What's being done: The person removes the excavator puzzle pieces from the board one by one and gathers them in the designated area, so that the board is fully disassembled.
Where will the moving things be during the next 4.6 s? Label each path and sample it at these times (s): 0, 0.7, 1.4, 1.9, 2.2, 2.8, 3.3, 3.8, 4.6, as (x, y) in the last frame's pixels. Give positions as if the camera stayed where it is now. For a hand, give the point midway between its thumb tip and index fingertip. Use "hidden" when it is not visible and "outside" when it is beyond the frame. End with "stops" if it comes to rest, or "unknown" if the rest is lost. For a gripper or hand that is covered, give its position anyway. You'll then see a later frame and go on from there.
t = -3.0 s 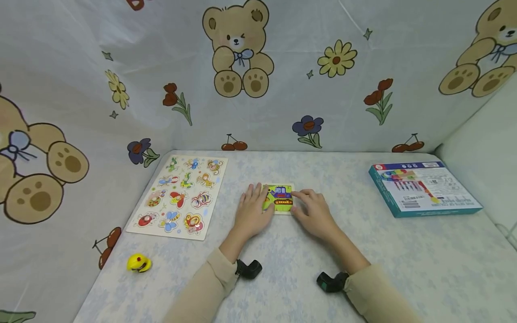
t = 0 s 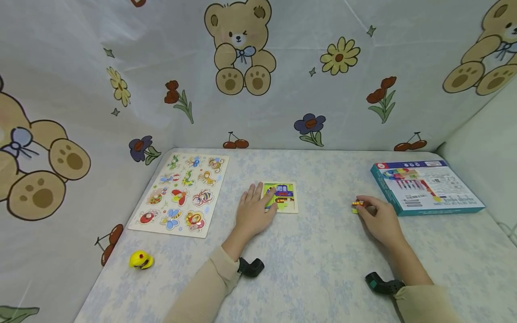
green edge puzzle piece with red track strip: (281, 205) (281, 205) (281, 205) (281, 205) (281, 205) (278, 204) (279, 203) (285, 201) (331, 203)
right hand: (362, 202) (362, 206) (343, 201) (294, 201) (283, 202) (279, 202) (279, 204) (284, 200) (332, 203)

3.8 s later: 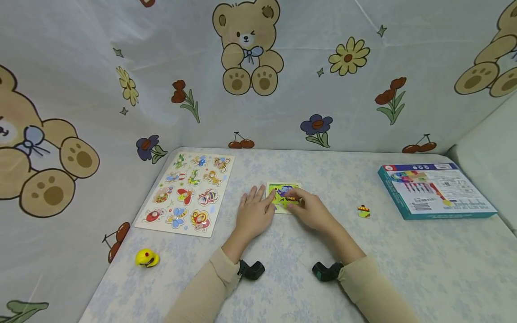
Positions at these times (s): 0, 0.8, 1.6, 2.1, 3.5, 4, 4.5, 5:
green edge puzzle piece with red track strip: (291, 202) (337, 204) (337, 205) (337, 205) (337, 205) (337, 205) (337, 205) hidden
mostly plain green corner puzzle piece: (276, 205) (276, 205) (276, 205) (276, 205) (273, 203) (276, 201) (290, 200) (319, 198)
right hand: (289, 201) (338, 204) (342, 206) (337, 198) (277, 202) (279, 202) (294, 197) (323, 197)

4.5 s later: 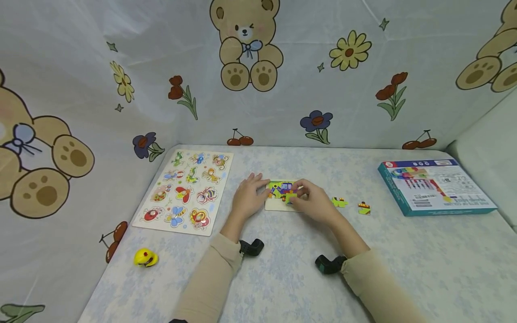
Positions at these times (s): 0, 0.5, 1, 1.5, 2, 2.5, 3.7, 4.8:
mostly plain green corner puzzle piece: (290, 197) (319, 196) (320, 198) (318, 199) hidden hidden hidden (319, 200)
green corner puzzle piece with blue cab window: (294, 185) (294, 185) (294, 185) (294, 185) (294, 185) (295, 190) (296, 190) (342, 182)
left hand: (273, 185) (273, 185) (273, 185) (276, 186) (277, 190) (287, 188) (291, 191) (292, 192)
right hand: (294, 195) (324, 194) (324, 197) (321, 195) (309, 190) (300, 189) (300, 192) (347, 180)

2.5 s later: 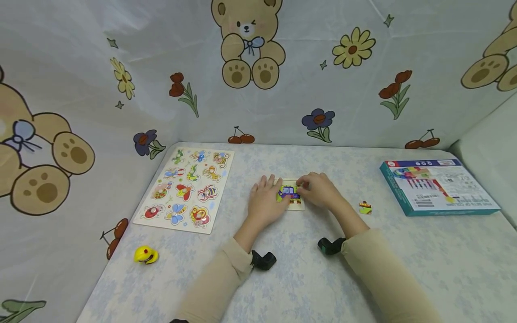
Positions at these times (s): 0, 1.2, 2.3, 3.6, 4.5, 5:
green corner puzzle piece with blue cab window: (296, 189) (297, 189) (344, 182) (360, 188) stops
right hand: (301, 188) (301, 190) (349, 179) (365, 186) (311, 184) (293, 189)

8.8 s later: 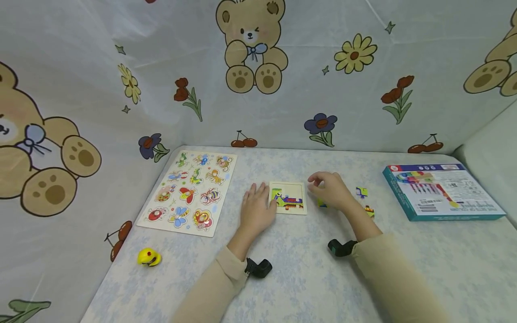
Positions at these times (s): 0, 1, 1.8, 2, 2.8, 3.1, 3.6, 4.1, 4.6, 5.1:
green corner puzzle piece with excavator arm: (277, 193) (277, 193) (280, 189) (290, 185) (322, 183) stops
right hand: (312, 185) (282, 193) (285, 187) (296, 183) (329, 181) (330, 183) (322, 185) (306, 199) (303, 205) (303, 204)

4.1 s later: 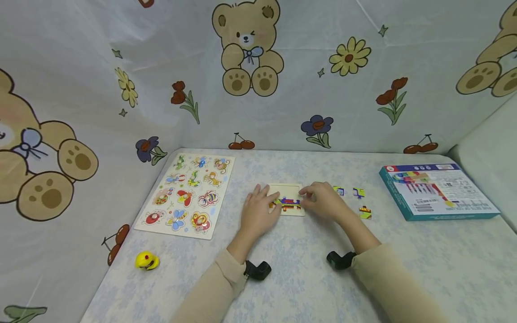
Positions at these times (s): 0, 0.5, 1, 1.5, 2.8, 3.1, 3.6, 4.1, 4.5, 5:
puzzle piece with red and blue excavator rear: (296, 204) (295, 204) (295, 204) (311, 207) (366, 230) stops
right hand: (304, 200) (300, 206) (300, 205) (321, 207) (375, 230) (374, 231) (355, 220) (316, 208) (293, 203) (286, 203)

